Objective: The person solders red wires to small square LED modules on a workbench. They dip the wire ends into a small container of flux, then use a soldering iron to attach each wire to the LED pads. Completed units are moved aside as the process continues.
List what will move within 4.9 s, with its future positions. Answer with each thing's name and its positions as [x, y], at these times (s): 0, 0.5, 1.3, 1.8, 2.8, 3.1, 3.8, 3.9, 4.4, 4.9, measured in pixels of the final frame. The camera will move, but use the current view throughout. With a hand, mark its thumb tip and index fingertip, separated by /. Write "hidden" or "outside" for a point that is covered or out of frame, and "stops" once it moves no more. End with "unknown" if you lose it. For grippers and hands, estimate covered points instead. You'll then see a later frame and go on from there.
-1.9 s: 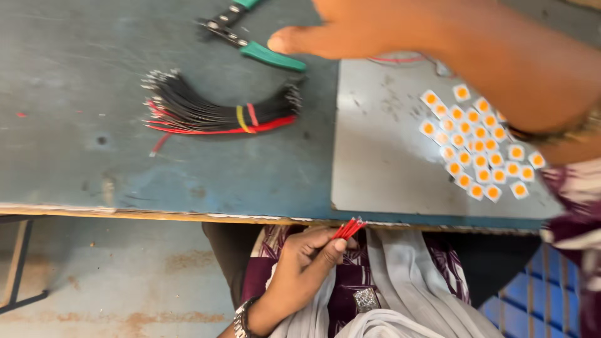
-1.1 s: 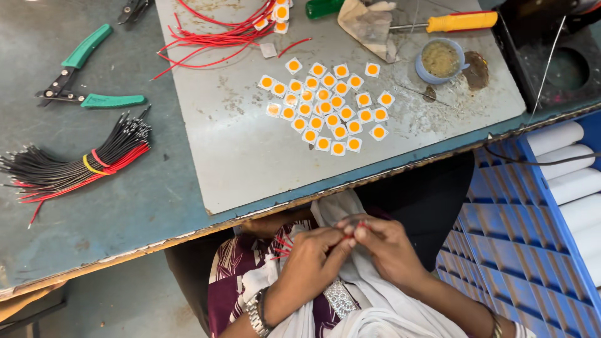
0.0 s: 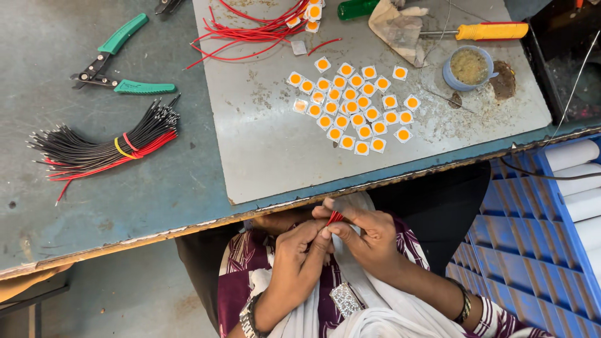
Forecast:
bunch of short red wires: [333, 219] [334, 213] [293, 243] [315, 228] [329, 204] [330, 205] [332, 225] [323, 234] [252, 238] [286, 241]
left hand: [328, 230]/[334, 232] [329, 226]/[331, 235] [300, 247]/[302, 246] [310, 236]/[312, 246] [323, 214]/[329, 219] [325, 216]/[329, 225] [329, 238]/[330, 238] [321, 250]/[321, 246] [286, 252]/[286, 250] [288, 244]/[289, 239]
right hand: [332, 229]/[329, 200] [332, 223]/[328, 189] [295, 241]/[287, 223] [318, 234]/[306, 231] [335, 209]/[326, 209] [338, 207]/[334, 211] [330, 231]/[328, 205] [323, 240]/[322, 219] [280, 250]/[275, 234] [483, 115]/[577, 53]

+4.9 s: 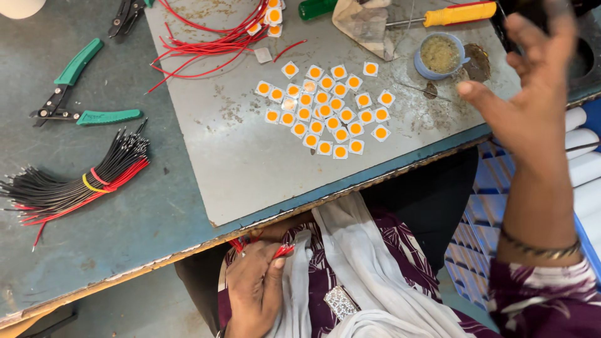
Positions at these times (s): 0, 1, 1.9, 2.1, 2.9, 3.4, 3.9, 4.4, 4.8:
bunch of short red wires: [280, 252] [325, 255] [324, 238] [323, 236] [323, 236] [318, 236] [313, 240] stops
small blue flux cup: [439, 55] [349, 224] [338, 224] [338, 223] [339, 220] [341, 218] [341, 221] [340, 227] [338, 232]
left hand: [281, 255]/[283, 249] [316, 264]/[321, 271] [313, 240]/[316, 260] [311, 237]/[316, 257] [312, 238]/[307, 261] [309, 238]/[309, 252] [312, 239]/[309, 240] [310, 241]/[307, 248] [312, 243]/[307, 251]
right hand: [460, 99]/[543, 27] [356, 242]/[373, 194] [345, 239]/[361, 199] [346, 238]/[363, 199] [346, 236]/[362, 194] [347, 233]/[365, 192] [348, 238]/[368, 197] [348, 238]/[370, 208] [346, 244]/[367, 216]

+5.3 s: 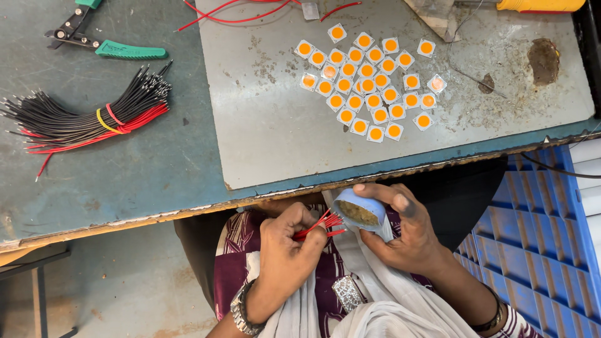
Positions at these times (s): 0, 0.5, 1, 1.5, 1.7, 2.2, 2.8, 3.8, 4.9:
bunch of short red wires: [319, 225] [319, 226] [319, 226] [317, 227] [318, 226] [320, 227] [317, 225] [318, 225] [314, 237]
small blue flux cup: [358, 210] [362, 209] [360, 214] [359, 214] [359, 214] [356, 216] [363, 208] [371, 208] [378, 203]
left hand: [318, 224]/[310, 232] [319, 225]/[315, 231] [320, 227]/[318, 227] [320, 227]/[321, 226] [318, 228]/[320, 227] [321, 226]/[314, 234] [317, 225]/[313, 231] [323, 224]/[319, 230] [325, 237]/[323, 224]
right hand: [359, 223]/[397, 193] [362, 224]/[405, 190] [359, 228]/[401, 198] [357, 228]/[403, 197] [356, 229]/[400, 199] [357, 231]/[396, 200] [364, 223]/[407, 188] [372, 227]/[426, 190] [372, 231]/[440, 165]

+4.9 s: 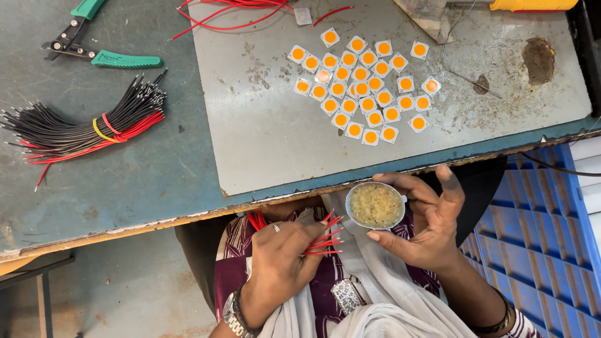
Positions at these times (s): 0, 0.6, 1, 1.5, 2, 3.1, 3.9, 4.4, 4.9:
bunch of short red wires: [312, 240] [307, 230] [310, 231] [313, 230] [310, 229] [322, 231] [319, 233] stops
small blue flux cup: [375, 206] [361, 215] [358, 219] [359, 220] [359, 222] [350, 226] [352, 225] [352, 225] [356, 220]
left hand: [323, 240]/[320, 227] [309, 230]/[308, 234] [312, 232]/[310, 236] [318, 235]/[318, 233] [313, 235]/[310, 238] [327, 233]/[318, 242] [323, 235]/[313, 240] stops
right hand: [370, 234]/[435, 168] [357, 237]/[415, 190] [353, 242]/[409, 196] [354, 242]/[412, 197] [353, 243]/[411, 199] [352, 246]/[399, 205] [350, 246]/[398, 204] [350, 246]/[401, 201] [353, 241]/[408, 196]

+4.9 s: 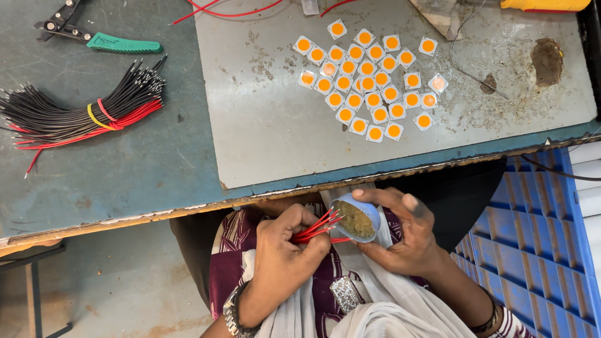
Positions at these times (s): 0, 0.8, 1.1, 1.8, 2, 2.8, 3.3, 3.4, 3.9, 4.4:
bunch of short red wires: [316, 229] [316, 228] [316, 228] [309, 221] [305, 215] [306, 215] [311, 214] [311, 215] [308, 215] [305, 215]
small blue flux cup: [355, 218] [352, 224] [352, 223] [359, 218] [356, 219] [363, 211] [362, 209] [365, 207] [342, 234] [333, 238]
left hand: [319, 234]/[313, 235] [323, 231]/[315, 237] [322, 231]/[311, 237] [317, 221]/[313, 232] [312, 215]/[312, 227] [315, 215]/[314, 224] [321, 221]/[313, 232] [321, 222]/[313, 235] [317, 222]/[316, 230] [317, 219]/[317, 222]
right hand: [351, 239]/[409, 195] [351, 245]/[401, 202] [350, 243]/[402, 199] [353, 238]/[411, 198] [354, 235]/[410, 201] [360, 232]/[420, 189] [359, 229]/[420, 183] [362, 230]/[420, 174] [347, 263]/[344, 198] [340, 267]/[336, 200]

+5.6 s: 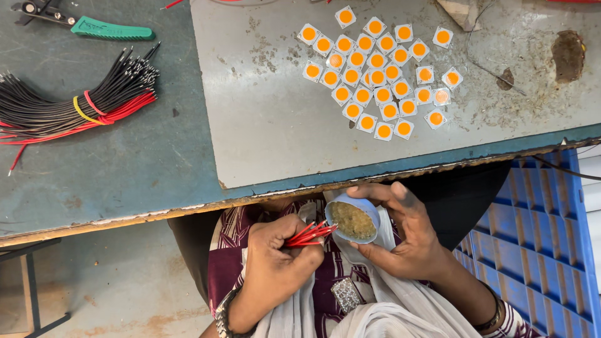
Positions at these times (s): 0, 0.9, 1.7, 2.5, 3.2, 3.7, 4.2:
bunch of short red wires: [307, 236] [314, 228] [310, 227] [311, 224] [309, 224] [264, 234] [214, 121]
small blue flux cup: [352, 219] [347, 224] [350, 221] [352, 222] [354, 217] [380, 205] [555, 43]
left hand: [313, 243]/[302, 249] [320, 234]/[305, 241] [316, 229]/[306, 239] [317, 230]/[308, 237] [314, 227]/[308, 236] [275, 235]/[265, 237] [257, 128]/[241, 123]
right hand: [357, 243]/[394, 183] [349, 245]/[385, 201] [351, 243]/[393, 195] [352, 245]/[398, 195] [354, 239]/[405, 191] [382, 227]/[460, 157] [533, 78]/outside

